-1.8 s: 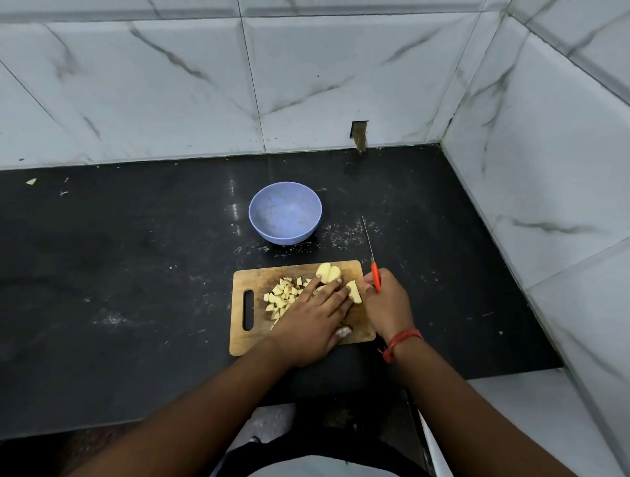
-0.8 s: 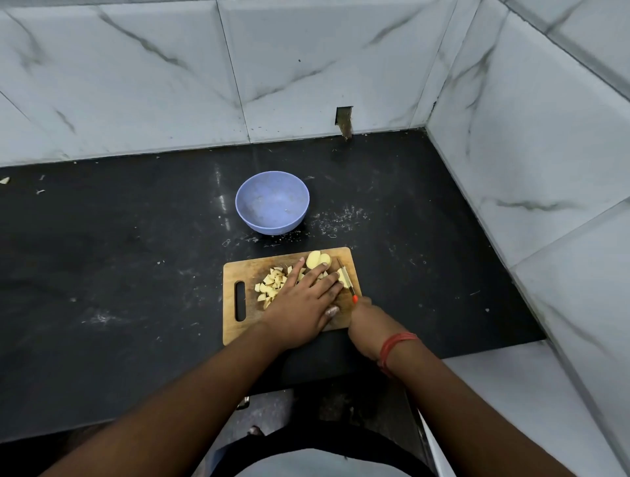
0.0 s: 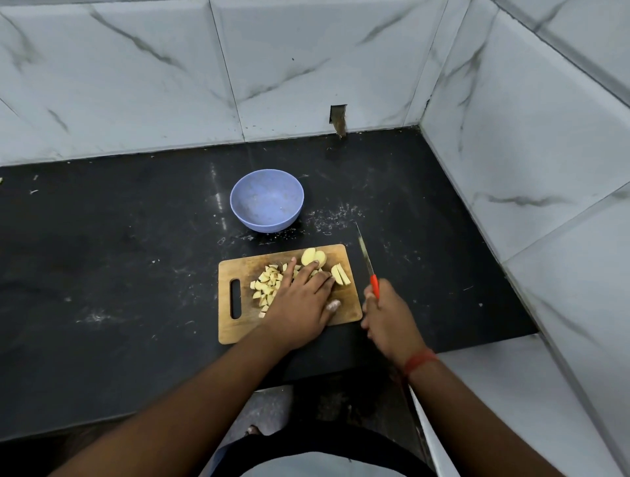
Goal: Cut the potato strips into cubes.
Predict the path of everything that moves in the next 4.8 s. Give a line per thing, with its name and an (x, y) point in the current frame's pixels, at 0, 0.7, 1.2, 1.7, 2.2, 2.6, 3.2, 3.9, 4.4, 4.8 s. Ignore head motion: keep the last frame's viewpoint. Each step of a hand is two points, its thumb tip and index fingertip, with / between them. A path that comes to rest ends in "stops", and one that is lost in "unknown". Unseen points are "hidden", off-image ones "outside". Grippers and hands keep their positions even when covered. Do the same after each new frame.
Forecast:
knife with orange handle: (371, 270) (367, 262) (353, 294) (357, 312) (353, 302) (357, 315) (353, 310) (361, 324) (389, 311) (404, 283)
potato slice cut into strips: (341, 274) (337, 277) (338, 276) (338, 278) (337, 278) (336, 278) (336, 279) (340, 284) (346, 287) (334, 274)
left hand: (337, 300)/(329, 279) (329, 291)/(327, 271) (333, 308)/(328, 282) (335, 310)/(328, 281) (334, 310)/(329, 279) (335, 309)/(329, 279) (333, 315)/(329, 285) (331, 312)/(327, 287) (338, 304)/(338, 278) (340, 316)/(334, 286)
right hand: (370, 289)/(364, 296) (357, 286)/(349, 281) (364, 318)/(361, 310) (366, 343)/(365, 325) (367, 333)/(362, 327) (367, 348)/(365, 333) (367, 335)/(361, 329) (367, 357)/(365, 359) (385, 337)/(391, 344) (395, 306)/(398, 312)

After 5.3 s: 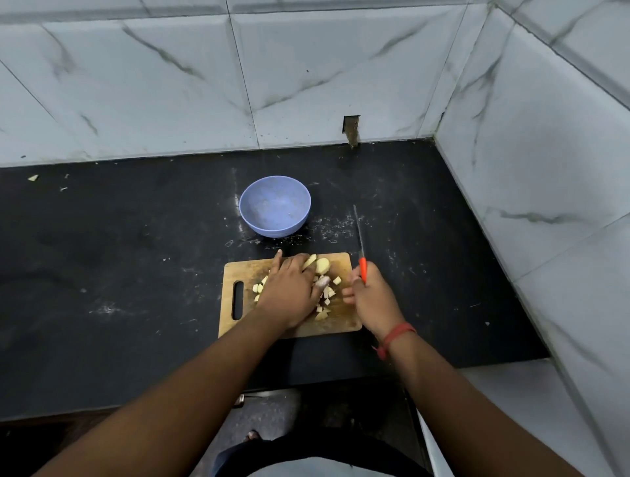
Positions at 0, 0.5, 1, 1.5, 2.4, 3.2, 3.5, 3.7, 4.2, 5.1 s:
knife with orange handle: (362, 253) (342, 245) (365, 253) (354, 261) (352, 298) (345, 294) (350, 316) (360, 340) (351, 317) (343, 264)
half-round potato slice: (310, 261) (311, 263) (348, 284) (340, 283) stops
left hand: (324, 276)/(315, 263) (319, 283)/(314, 263) (342, 318)/(342, 291) (336, 316)/(333, 289) (336, 315)/(337, 284) (335, 311)/(337, 286) (336, 309)/(335, 286) (336, 309)/(336, 286) (334, 312)/(333, 286) (341, 312)/(341, 292)
right hand: (357, 277)/(349, 277) (337, 268)/(330, 269) (360, 281)/(353, 277) (353, 284)/(345, 283) (357, 318)/(357, 315) (350, 323)/(354, 309) (354, 346)/(358, 326) (365, 371)/(366, 359) (347, 339)/(345, 344) (350, 284)/(350, 282)

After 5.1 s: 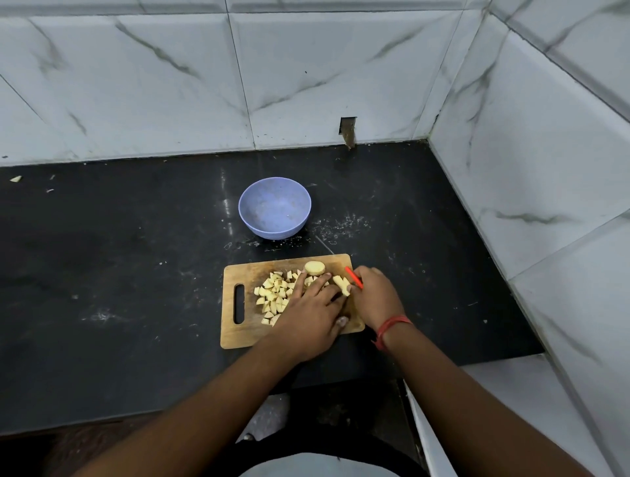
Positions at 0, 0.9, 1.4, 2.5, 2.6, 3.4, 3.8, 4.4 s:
knife with orange handle: (345, 266) (332, 254) (334, 267) (322, 258) (322, 257) (342, 254) (369, 248) (358, 303)
right hand: (352, 285)/(352, 283) (342, 275)/(337, 263) (349, 289)/(339, 275) (341, 276)/(332, 268) (342, 275)/(332, 266) (356, 276)/(349, 268) (370, 271)/(362, 277) (359, 324)/(364, 326)

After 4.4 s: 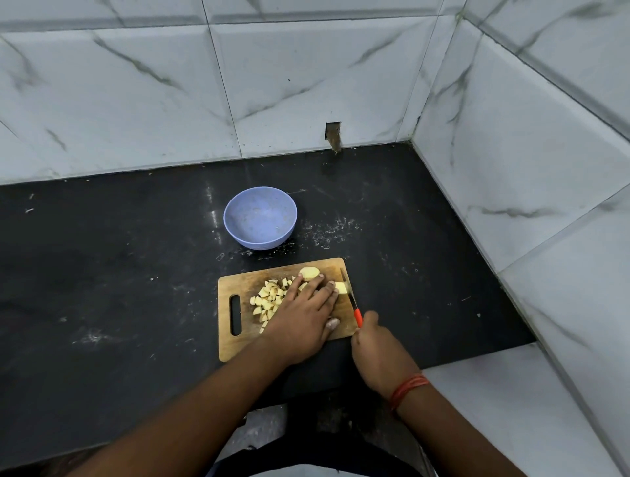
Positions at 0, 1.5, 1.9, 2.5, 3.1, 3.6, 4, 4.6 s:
knife with orange handle: (355, 306) (347, 312) (345, 309) (351, 317) (344, 314) (343, 321) (376, 317) (381, 281)
right hand: (358, 327)/(362, 329) (352, 339)/(355, 326) (352, 339)/(355, 326) (353, 343)/(356, 337) (347, 341)/(352, 324) (342, 352)/(348, 331) (370, 343)/(369, 355) (375, 305)/(373, 318)

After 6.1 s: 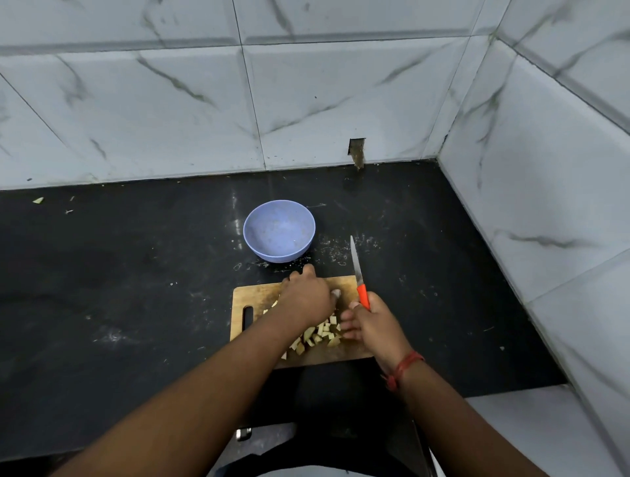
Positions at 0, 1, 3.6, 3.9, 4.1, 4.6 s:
knife with orange handle: (360, 280) (363, 257) (353, 322) (360, 355) (373, 383) (357, 280)
round potato slice: hidden (354, 291) (350, 305) stops
left hand: (335, 290)/(319, 289) (337, 297)/(347, 289) (345, 330)/(345, 307) (345, 330)/(344, 306) (346, 330)/(345, 306) (348, 324)/(345, 304)
right hand: (354, 302)/(346, 304) (365, 291)/(355, 283) (339, 355)/(340, 321) (363, 393)/(368, 368) (374, 411)/(374, 393) (367, 308)/(356, 304)

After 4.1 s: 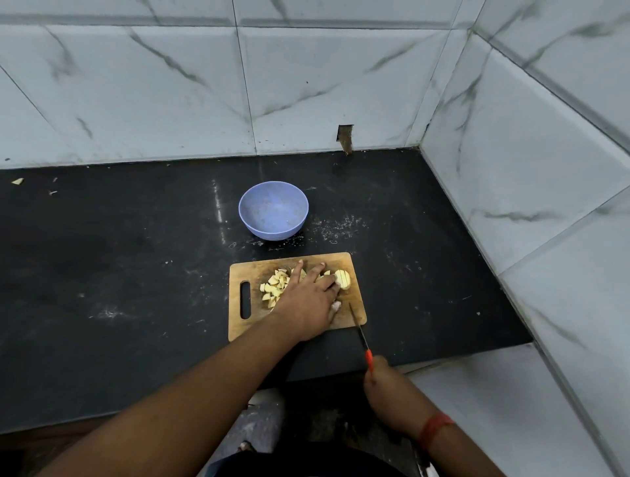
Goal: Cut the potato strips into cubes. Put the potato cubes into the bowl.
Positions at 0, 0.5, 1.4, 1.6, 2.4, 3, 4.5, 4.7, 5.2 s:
knife with orange handle: (365, 345) (349, 254) (344, 259) (345, 257) (348, 291) (364, 319) (384, 278) (381, 283) (378, 285)
left hand: (340, 299)/(337, 279) (341, 294)/(337, 278) (335, 308)/(334, 290) (334, 307)/(334, 288) (336, 307)/(334, 286) (337, 308)/(334, 280) (330, 296)/(326, 268) (320, 292)/(314, 265) (315, 290)/(309, 261)
right hand: (367, 368)/(366, 355) (359, 280)/(348, 276) (357, 283)/(344, 274) (356, 281)/(343, 275) (356, 320)/(358, 307) (370, 344)/(370, 336) (385, 290)/(392, 292) (382, 292)/(391, 291) (375, 296)/(390, 288)

